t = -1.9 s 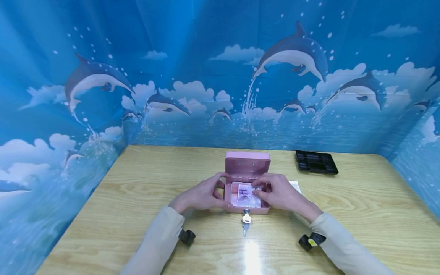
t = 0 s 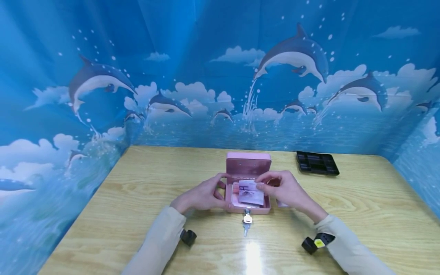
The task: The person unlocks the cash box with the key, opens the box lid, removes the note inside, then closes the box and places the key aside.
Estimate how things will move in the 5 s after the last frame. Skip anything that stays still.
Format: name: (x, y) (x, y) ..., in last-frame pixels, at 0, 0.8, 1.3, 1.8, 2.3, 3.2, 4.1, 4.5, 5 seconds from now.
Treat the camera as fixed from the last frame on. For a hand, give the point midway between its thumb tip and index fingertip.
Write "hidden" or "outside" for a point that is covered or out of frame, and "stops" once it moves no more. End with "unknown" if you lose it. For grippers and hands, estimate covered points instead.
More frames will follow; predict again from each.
folded purple 5-yuan banknote: (251, 192) (258, 190) (267, 190) (278, 191) (287, 191) (305, 193) (320, 197) (322, 198) (319, 196)
right hand: (256, 186) (264, 183) (273, 181) (285, 181) (295, 180) (311, 181) (325, 184) (325, 186) (322, 187)

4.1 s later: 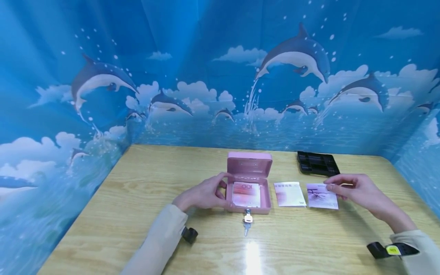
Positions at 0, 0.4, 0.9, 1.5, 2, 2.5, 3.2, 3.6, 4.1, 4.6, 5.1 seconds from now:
right hand: (326, 184) (326, 186) (323, 187) (320, 191) (322, 188) (320, 183) (300, 185) (288, 187) (275, 187) (261, 187) (248, 195)

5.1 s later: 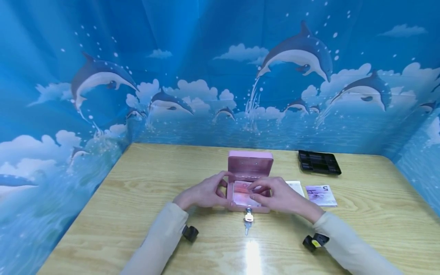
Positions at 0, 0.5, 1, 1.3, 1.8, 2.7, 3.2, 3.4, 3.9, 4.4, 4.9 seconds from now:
folded pink-red 100-yuan banknote: (245, 193) (246, 194) (246, 194) (246, 194) (246, 193) (245, 194) (248, 192) (250, 190) (257, 188) (264, 188) (272, 189)
right hand: (249, 194) (252, 189) (252, 190) (252, 190) (252, 191) (253, 192) (256, 185) (258, 182) (264, 176) (272, 177) (280, 177)

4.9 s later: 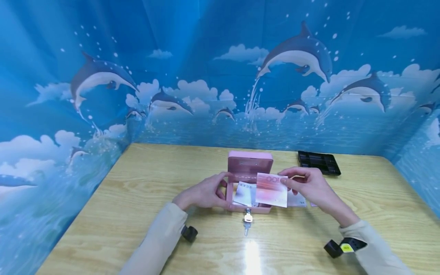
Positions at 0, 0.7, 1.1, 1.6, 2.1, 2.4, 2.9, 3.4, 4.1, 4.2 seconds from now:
folded pink-red 100-yuan banknote: (272, 189) (294, 190) (305, 190) (315, 191) (326, 192) (335, 193) (350, 195) (357, 196) (354, 197) (354, 197)
right hand: (280, 177) (302, 175) (313, 175) (323, 176) (334, 179) (344, 181) (355, 181) (362, 182) (355, 188) (355, 188)

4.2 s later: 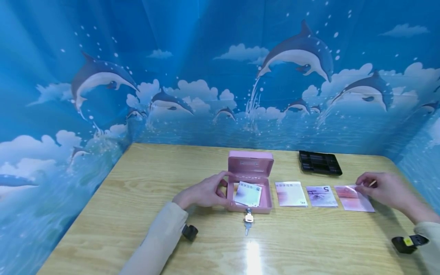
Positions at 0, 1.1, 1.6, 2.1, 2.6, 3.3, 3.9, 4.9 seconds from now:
right hand: (356, 189) (358, 186) (347, 182) (331, 181) (317, 183) (297, 187) (282, 191) (263, 193)

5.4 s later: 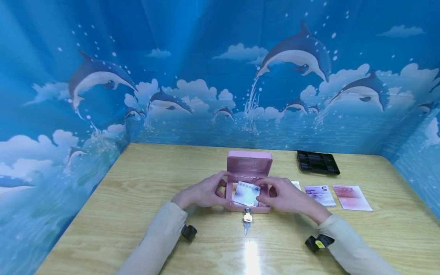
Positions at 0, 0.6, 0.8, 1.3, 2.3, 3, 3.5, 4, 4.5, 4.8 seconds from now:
folded pale blue-green banknote: (247, 194) (245, 195) (245, 195) (246, 193) (250, 191) (261, 184) (277, 192) (292, 205) (298, 220) (297, 223)
right hand: (254, 193) (252, 192) (253, 191) (255, 190) (257, 182) (268, 173) (282, 178) (295, 190) (299, 205) (298, 211)

